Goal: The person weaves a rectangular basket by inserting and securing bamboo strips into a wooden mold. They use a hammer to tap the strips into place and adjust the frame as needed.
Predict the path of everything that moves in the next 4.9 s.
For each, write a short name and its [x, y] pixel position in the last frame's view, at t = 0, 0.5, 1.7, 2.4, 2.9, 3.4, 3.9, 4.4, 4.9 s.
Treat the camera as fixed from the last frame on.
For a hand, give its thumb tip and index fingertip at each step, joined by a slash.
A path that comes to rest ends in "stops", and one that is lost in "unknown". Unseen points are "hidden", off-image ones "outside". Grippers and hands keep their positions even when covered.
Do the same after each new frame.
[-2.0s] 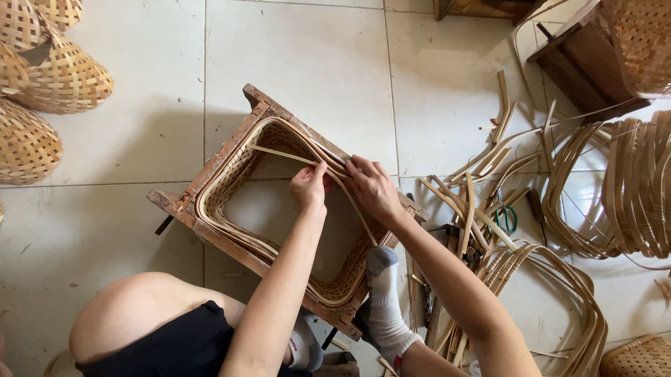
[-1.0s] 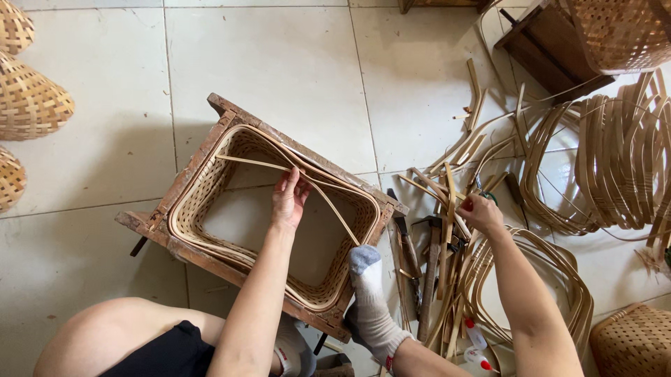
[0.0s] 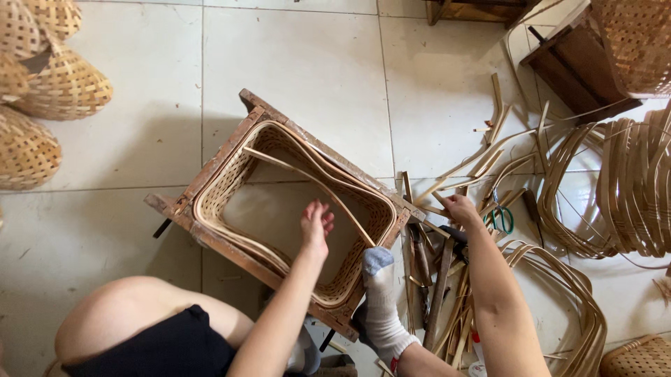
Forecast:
wooden mold with woven basket: [290, 215] [290, 215] [290, 215] [290, 215] [290, 215] [290, 215] [284, 224] [288, 209] [335, 213]
long bamboo brace strip: [440, 201] [418, 149] [241, 220] [273, 229] [280, 224] [300, 226] [335, 214] stops
left hand: [324, 204]/[322, 200] [333, 243]/[332, 227] [335, 247]/[338, 242] [322, 239]/[321, 230] [329, 238]/[327, 228] [322, 221]/[305, 217] [234, 285]/[260, 249] [252, 282]/[277, 244] [344, 282]/[346, 249]
right hand: [441, 197]/[443, 204] [432, 117]/[436, 129] [250, 162]/[261, 164] [265, 184]/[264, 173] [262, 186]/[259, 174] [444, 260]/[425, 253] [364, 290]/[362, 276] [370, 267]/[367, 259] [439, 270]/[449, 261]

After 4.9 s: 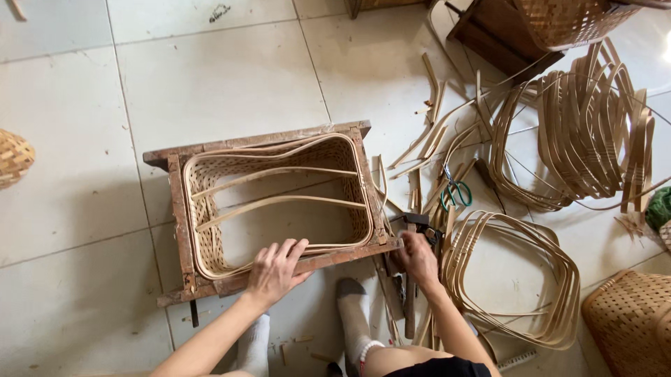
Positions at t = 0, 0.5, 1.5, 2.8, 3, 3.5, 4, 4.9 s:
wooden mold with woven basket: [278, 212] [275, 222] stops
wooden-handled claw hammer: [412, 267] [421, 247] [426, 244] [390, 192] [384, 189] [305, 174] [252, 175] [252, 287]
left hand: [307, 277]/[301, 244] [306, 288]/[297, 255] [311, 288]/[301, 260] [301, 175]/[282, 150] [301, 175]/[282, 149] [300, 176]/[282, 167] [297, 168]/[295, 153] [296, 180]/[283, 156]
right hand: [402, 245]/[410, 234] [411, 234]/[419, 236] [393, 251]/[362, 238] [380, 190]/[377, 163] [380, 192]/[379, 165] [304, 177]/[279, 152] [249, 177]/[199, 165] [253, 292]/[219, 278]

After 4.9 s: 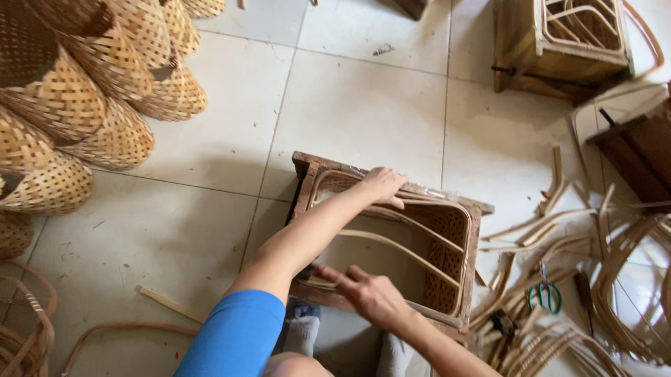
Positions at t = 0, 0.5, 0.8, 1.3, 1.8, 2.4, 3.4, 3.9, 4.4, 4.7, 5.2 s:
wooden-handled claw hammer: [351, 288] [515, 324] [500, 301] [366, 296] [362, 313] [512, 324] [504, 362] stops
left hand: [401, 208]/[398, 181] [417, 203]/[403, 175] [408, 230]/[410, 193] [370, 305]/[378, 290] [378, 314]/[378, 293] [386, 294]/[386, 283] [393, 292]/[388, 288] [378, 312]/[392, 288] [407, 305]/[409, 292] [413, 307]/[412, 295] [414, 305]/[415, 297]
right hand: [341, 291]/[323, 264] [479, 313]/[447, 288] [474, 299]/[473, 261] [356, 277]/[365, 248] [339, 295]/[337, 259] [500, 327]/[516, 305] [467, 322]/[473, 302] [491, 306]/[493, 289] [457, 355]/[458, 345] [448, 349]/[468, 333] [455, 360]/[463, 349]

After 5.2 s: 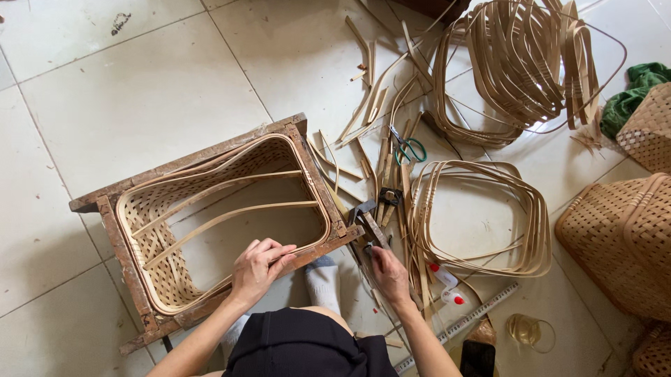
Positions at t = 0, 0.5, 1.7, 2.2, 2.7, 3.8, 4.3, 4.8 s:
dark-bladed knife with wooden handle: hidden hidden [403, 270] [368, 277] [380, 272] [379, 272] [386, 261] [394, 260]
left hand: [293, 258]/[293, 248] [293, 259]/[293, 249] [306, 254]/[301, 250] [307, 252]/[305, 248] [305, 250]/[305, 247] [322, 245]/[319, 242] stops
right hand: [375, 260]/[375, 248] [373, 251]/[373, 235] [392, 267]/[395, 269] [349, 252]/[349, 253] [356, 226]/[358, 219] [334, 237]/[349, 231] [337, 223]/[341, 234] [341, 225]/[342, 232]

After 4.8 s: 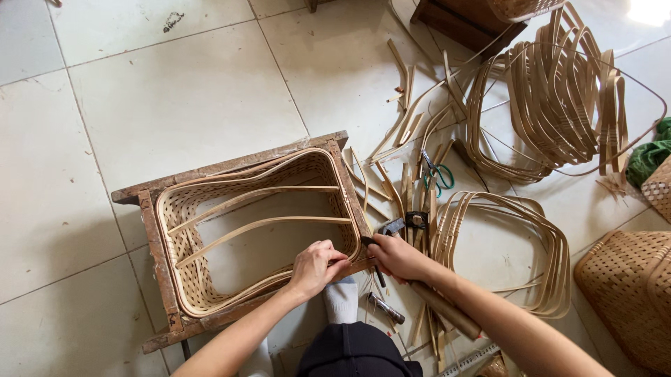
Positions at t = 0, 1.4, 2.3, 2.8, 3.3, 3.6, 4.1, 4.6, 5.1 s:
dark-bladed knife with wooden handle: [421, 288] [422, 242] [416, 287] [415, 290] [403, 294] [398, 293] [407, 285] [409, 275] [442, 298]
left hand: [347, 263]/[345, 259] [337, 262]/[333, 258] [337, 263]/[332, 258] [337, 262]/[332, 259] [339, 263]/[333, 259] [338, 263]/[333, 261] [339, 267]/[332, 263] [333, 273]/[326, 259] [308, 293]/[299, 263]
right hand: [371, 246]/[370, 253] [363, 266]/[375, 240] [359, 275]/[355, 250] [373, 235]/[382, 248] [371, 245]/[378, 257] [370, 246]/[376, 257] [372, 240]/[373, 259] [375, 239]/[381, 256] [431, 258]/[428, 262]

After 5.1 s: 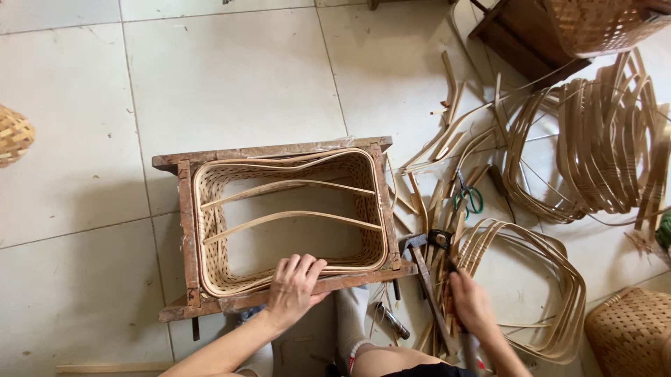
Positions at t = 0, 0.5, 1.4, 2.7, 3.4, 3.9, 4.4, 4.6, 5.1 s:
short bowed bamboo strip: hidden hidden [437, 127] [268, 222] [246, 226] stops
short flat bamboo strip: hidden hidden hidden hidden hidden hidden hidden [384, 182] [397, 160]
dark-bladed knife with wooden handle: [464, 319] [387, 312] stops
left hand: [326, 292]/[323, 261] [323, 297]/[317, 262] [230, 158]/[226, 160] [225, 161]/[222, 159] [251, 166]/[251, 163] [254, 160]/[253, 156] [257, 164]/[253, 160] stops
right hand: [452, 276]/[447, 279] [421, 274]/[420, 281] [439, 120]/[442, 125] [252, 178]/[258, 180] [265, 170]/[260, 144] [271, 163]/[263, 136] [352, 134]/[351, 123] [385, 153]/[389, 150] [401, 95]/[396, 97]

